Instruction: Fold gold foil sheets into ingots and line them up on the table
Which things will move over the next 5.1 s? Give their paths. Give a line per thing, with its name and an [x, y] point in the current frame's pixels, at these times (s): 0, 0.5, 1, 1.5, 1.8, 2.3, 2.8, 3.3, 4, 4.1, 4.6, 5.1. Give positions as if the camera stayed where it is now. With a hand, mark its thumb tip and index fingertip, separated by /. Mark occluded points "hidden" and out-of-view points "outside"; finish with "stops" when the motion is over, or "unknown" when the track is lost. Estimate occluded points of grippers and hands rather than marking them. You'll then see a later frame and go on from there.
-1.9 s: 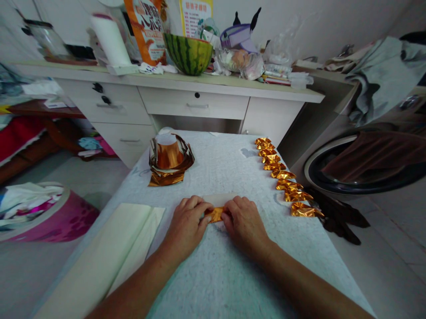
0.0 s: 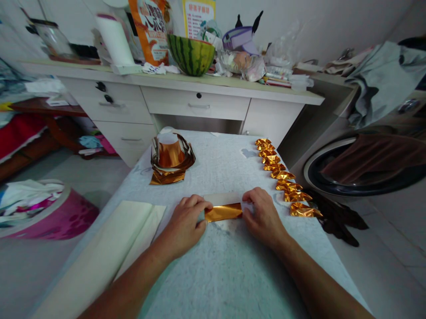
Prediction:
gold foil sheet with white backing: [222, 209] [220, 209] [221, 205] [222, 210] [223, 212] [221, 203] [214, 214] [214, 215] [218, 212] stops
left hand: [202, 220]/[215, 210] [214, 224]/[219, 212] [211, 212]/[215, 213] [209, 204]/[214, 206] [207, 202]/[211, 200] [202, 206]/[209, 204] [200, 211]/[207, 216] [204, 226]/[217, 223] [213, 221]/[216, 225] stops
right hand: [247, 210]/[242, 203] [229, 217]/[224, 213] [231, 211]/[226, 213] [234, 206]/[233, 210] [237, 204]/[236, 204] [242, 208]/[237, 209] [224, 223]/[222, 226] [223, 229]/[214, 231] [226, 224]/[223, 224] [226, 223]/[224, 224] [225, 217]/[227, 223] [224, 217]/[227, 222]

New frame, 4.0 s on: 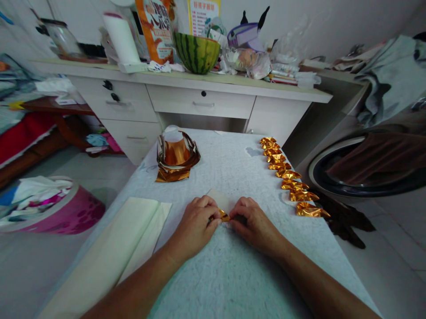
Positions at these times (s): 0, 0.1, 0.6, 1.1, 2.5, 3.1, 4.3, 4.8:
left hand: [218, 219]/[221, 223] [218, 220]/[221, 223] [219, 218]/[218, 224] [219, 218]/[219, 224] [218, 215]/[217, 222] [215, 218]/[219, 219] [214, 217]/[219, 211] [214, 217]/[213, 183]
right hand: [231, 222]/[229, 222] [231, 221]/[229, 222] [230, 215]/[232, 221] [229, 215]/[232, 220] [229, 215]/[232, 219] [229, 215]/[229, 218] [235, 211]/[237, 202] [233, 220]/[235, 209]

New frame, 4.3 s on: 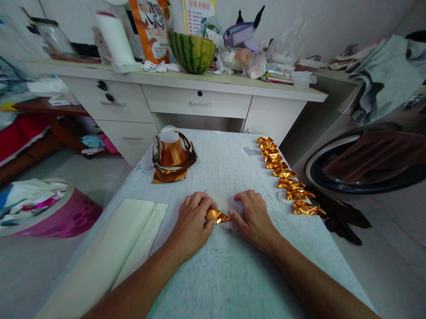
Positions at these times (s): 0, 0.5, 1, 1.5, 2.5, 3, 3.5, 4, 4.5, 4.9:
left hand: [211, 217]/[216, 211] [211, 217]/[209, 183] [211, 210]/[206, 181] [209, 209]/[208, 192] [209, 214]/[215, 211] [202, 233]/[215, 221] [209, 225]/[212, 229] [211, 222]/[212, 226] [209, 220]/[209, 227] [207, 220]/[207, 224]
right hand: [232, 211]/[234, 202] [230, 220]/[232, 209] [233, 215]/[232, 197] [238, 203]/[246, 178] [219, 229]/[219, 225] [225, 225]/[219, 226] [221, 230]/[222, 230] [220, 226]/[222, 229] [223, 224]/[223, 225] [223, 224]/[222, 223]

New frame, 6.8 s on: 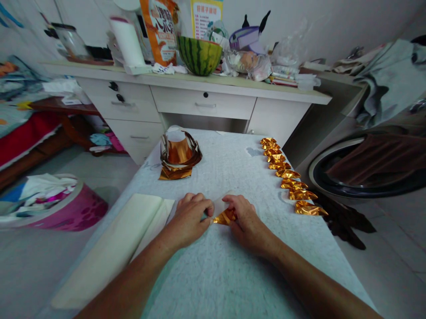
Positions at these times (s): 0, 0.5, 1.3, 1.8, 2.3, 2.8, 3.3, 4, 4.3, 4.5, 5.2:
gold foil sheet with white backing: [223, 212] [226, 208] [229, 195] [226, 195] [220, 208] [218, 208] [218, 209] stops
left hand: [208, 218]/[211, 218] [216, 221]/[212, 216] [215, 202]/[209, 180] [215, 195]/[213, 197] [212, 195]/[210, 192] [209, 202]/[216, 202] [209, 206]/[223, 200] [212, 211]/[223, 199] [214, 211]/[223, 201] [216, 211]/[225, 205] [214, 220]/[226, 205]
right hand: [238, 224]/[222, 203] [241, 204]/[238, 193] [239, 204]/[240, 197] [232, 210]/[236, 193] [240, 220]/[223, 202] [228, 226]/[211, 223] [226, 230]/[212, 220] [240, 232]/[222, 221] [233, 227]/[224, 226] [228, 225]/[222, 227] [224, 219]/[225, 220]

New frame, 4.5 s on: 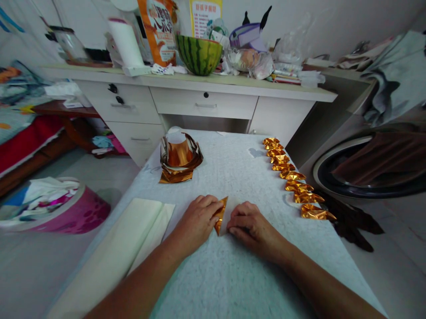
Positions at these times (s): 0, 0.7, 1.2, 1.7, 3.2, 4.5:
left hand: [218, 216]/[228, 210] [217, 226]/[229, 210] [217, 226]/[227, 214] [215, 228]/[227, 214] [220, 232]/[226, 213] [220, 230]/[226, 212]
right hand: [231, 231]/[225, 233] [227, 224]/[228, 226] [226, 227]/[228, 227] [224, 225]/[228, 227] [225, 224]/[228, 225] [233, 221]/[237, 214]

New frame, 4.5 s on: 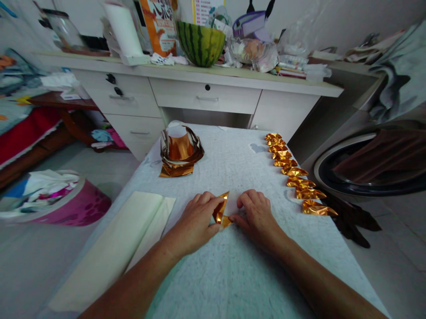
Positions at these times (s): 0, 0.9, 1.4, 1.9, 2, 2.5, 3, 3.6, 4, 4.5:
left hand: [220, 224]/[227, 206] [221, 226]/[227, 209] [222, 225]/[232, 200] [220, 225]/[232, 200] [220, 225]/[232, 200] [224, 223]/[232, 201] stops
right hand: [233, 215]/[238, 208] [241, 206]/[241, 194] [240, 202]/[240, 195] [239, 196]/[239, 194] [239, 197]/[239, 196] [239, 205]/[233, 199] [240, 204]/[236, 200] [237, 205]/[230, 203] [236, 206]/[230, 207] [234, 205]/[229, 207]

